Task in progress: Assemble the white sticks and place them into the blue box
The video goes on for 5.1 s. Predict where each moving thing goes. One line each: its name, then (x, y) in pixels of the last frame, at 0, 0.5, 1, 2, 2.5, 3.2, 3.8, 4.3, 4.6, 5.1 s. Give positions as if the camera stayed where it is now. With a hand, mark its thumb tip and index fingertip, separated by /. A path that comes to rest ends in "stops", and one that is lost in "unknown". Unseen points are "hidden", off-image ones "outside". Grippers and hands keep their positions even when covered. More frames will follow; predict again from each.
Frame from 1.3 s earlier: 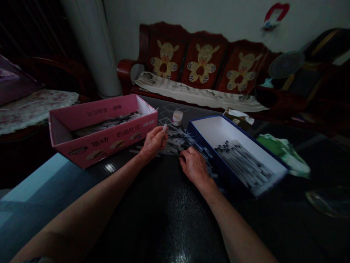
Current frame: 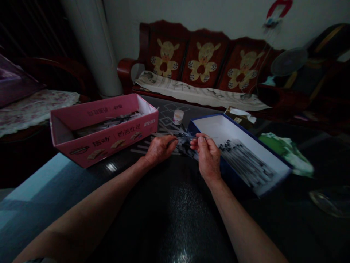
translucent white pen barrel: (167, 137) (173, 143) (173, 142) (172, 140) (174, 143) (174, 146) stops
left hand: (176, 142)/(178, 140) (181, 148)/(185, 146) (180, 147)/(185, 139) (175, 143)/(181, 137) (179, 147)/(183, 145) (180, 148)/(184, 146) stops
right hand: (201, 137)/(195, 136) (189, 141)/(186, 140) (194, 138)/(195, 138) (184, 153)/(179, 152) (187, 144)/(187, 139) (184, 146)/(185, 142) (184, 148)/(183, 144) (187, 145)/(184, 141) (187, 146)/(183, 142) (185, 146)/(184, 154)

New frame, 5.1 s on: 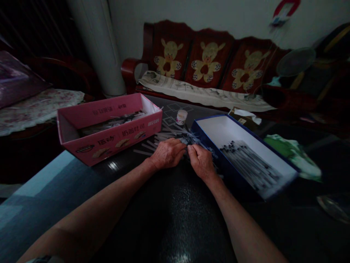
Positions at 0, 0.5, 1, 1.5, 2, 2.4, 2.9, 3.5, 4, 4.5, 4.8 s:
translucent white pen barrel: (178, 146) (180, 146) (176, 135) (169, 137) (174, 144) (174, 143) (176, 143) (179, 148) stops
clear pen cap: hidden hidden hidden hidden hidden hidden hidden (193, 141) (191, 143) (188, 147) (188, 145)
left hand: (185, 150)/(185, 148) (186, 150)/(188, 147) (173, 128)/(175, 132) (174, 133)/(176, 128) (184, 143)/(187, 143) (183, 139)/(184, 140) (184, 142)/(187, 141) (187, 147)/(192, 145) (187, 149)/(190, 150) (187, 150)/(186, 157) (188, 149)/(185, 157)
right hand: (189, 147)/(187, 155) (189, 144)/(187, 155) (189, 140)/(184, 151) (189, 148)/(186, 154) (202, 155)/(198, 156) (196, 153)/(194, 154) (193, 151)/(194, 152) (197, 140)/(199, 137) (195, 142)/(196, 138) (191, 144)/(190, 140) (190, 143)/(190, 140)

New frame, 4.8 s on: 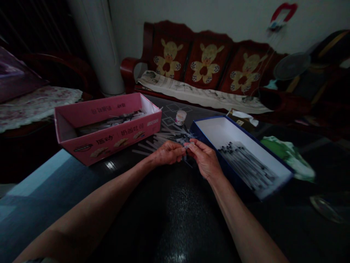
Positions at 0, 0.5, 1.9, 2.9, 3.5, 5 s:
translucent white pen barrel: (178, 150) (179, 148) (198, 137) hidden hidden hidden
translucent white pen barrel: hidden hidden hidden hidden (175, 150) (166, 141)
left hand: (187, 149)/(184, 157) (186, 150)/(181, 159) (180, 138)/(185, 137) (166, 129)/(169, 129) (164, 129)/(166, 127) (175, 132)/(176, 129)
right hand: (189, 144)/(189, 140) (189, 145)/(190, 141) (209, 140)/(205, 137) (208, 161)/(203, 162) (181, 157)/(179, 155) (193, 147)/(192, 142)

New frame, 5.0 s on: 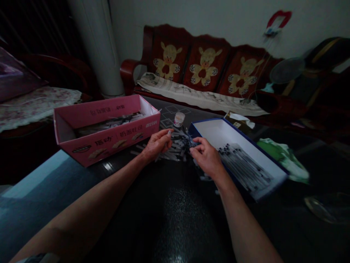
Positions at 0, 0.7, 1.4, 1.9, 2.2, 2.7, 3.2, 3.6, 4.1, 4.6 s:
translucent white pen barrel: (165, 142) (171, 147) (175, 149) (174, 146) (173, 146) (174, 146) (173, 148) stops
thin pen refill: (190, 141) (199, 137) (197, 141) (185, 142) hidden hidden hidden hidden hidden hidden
left hand: (173, 133)/(175, 131) (180, 146)/(183, 146) (183, 155)/(188, 149) (182, 151)/(187, 145) (181, 149)/(185, 144) (182, 149)/(185, 145) (182, 151)/(182, 149) (181, 151)/(182, 150) (182, 153)/(182, 151) (182, 155)/(180, 156)
right hand: (191, 148)/(190, 144) (209, 134)/(204, 133) (198, 139)/(203, 132) (192, 142)/(187, 140) (196, 152)/(192, 150) (189, 159)/(186, 159) (187, 145)/(187, 143) (185, 146)/(184, 144) (183, 148)/(181, 145) (185, 152)/(182, 150)

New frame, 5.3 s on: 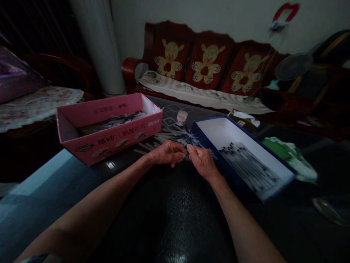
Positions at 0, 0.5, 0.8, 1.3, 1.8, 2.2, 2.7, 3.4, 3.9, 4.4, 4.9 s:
translucent white pen barrel: (177, 151) (177, 151) (177, 151) (177, 151) (177, 152) (177, 152) (181, 131) (173, 141) (176, 147) (178, 150) (178, 150)
clear pen cap: hidden hidden hidden hidden hidden hidden hidden hidden (195, 146) (193, 145) (187, 147)
left hand: (187, 157)/(184, 158) (187, 156)/(184, 157) (187, 156)/(184, 156) (187, 156)/(184, 156) (187, 157)/(184, 158) (187, 157)/(184, 160) (176, 135)/(179, 135) (178, 138)/(182, 134) (183, 147)/(188, 144) (184, 151)/(190, 146) (185, 152)/(187, 154)
right hand: (189, 145)/(191, 159) (188, 148)/(190, 159) (188, 150)/(188, 153) (188, 149)/(188, 155) (188, 148)/(192, 160) (187, 150)/(190, 159) (197, 138)/(193, 147) (187, 157)/(189, 161) (194, 147)/(193, 147) (196, 141)/(193, 138) (191, 143)/(188, 140)

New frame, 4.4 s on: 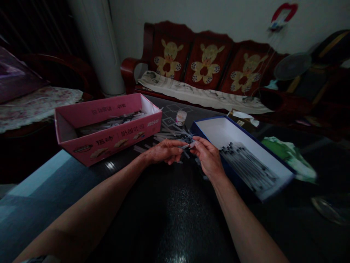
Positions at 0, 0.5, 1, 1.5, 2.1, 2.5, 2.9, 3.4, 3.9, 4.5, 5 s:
translucent white pen barrel: (177, 150) (177, 150) (179, 150) (180, 149) (188, 144) (196, 137) (248, 155) hidden hidden hidden hidden
translucent white pen barrel: hidden hidden hidden hidden hidden hidden hidden hidden (167, 152) (181, 136) (161, 145)
left hand: (184, 151)/(190, 146) (184, 152)/(186, 155) (187, 151)/(183, 159) (187, 151)/(182, 161) (180, 147)/(182, 146) (179, 140)/(184, 139) (179, 141)/(183, 139) (174, 133)/(175, 133) (168, 128)/(168, 129) (165, 126)/(165, 128) (168, 128)/(171, 131)
right hand: (195, 141)/(193, 138) (190, 143)/(187, 141) (190, 142)/(188, 140) (191, 143)/(188, 141) (197, 143)/(194, 138) (206, 141)/(201, 137) (253, 159)/(249, 158) (216, 146)/(212, 145) (178, 160)/(175, 157) (189, 149)/(187, 147) (191, 147)/(187, 147)

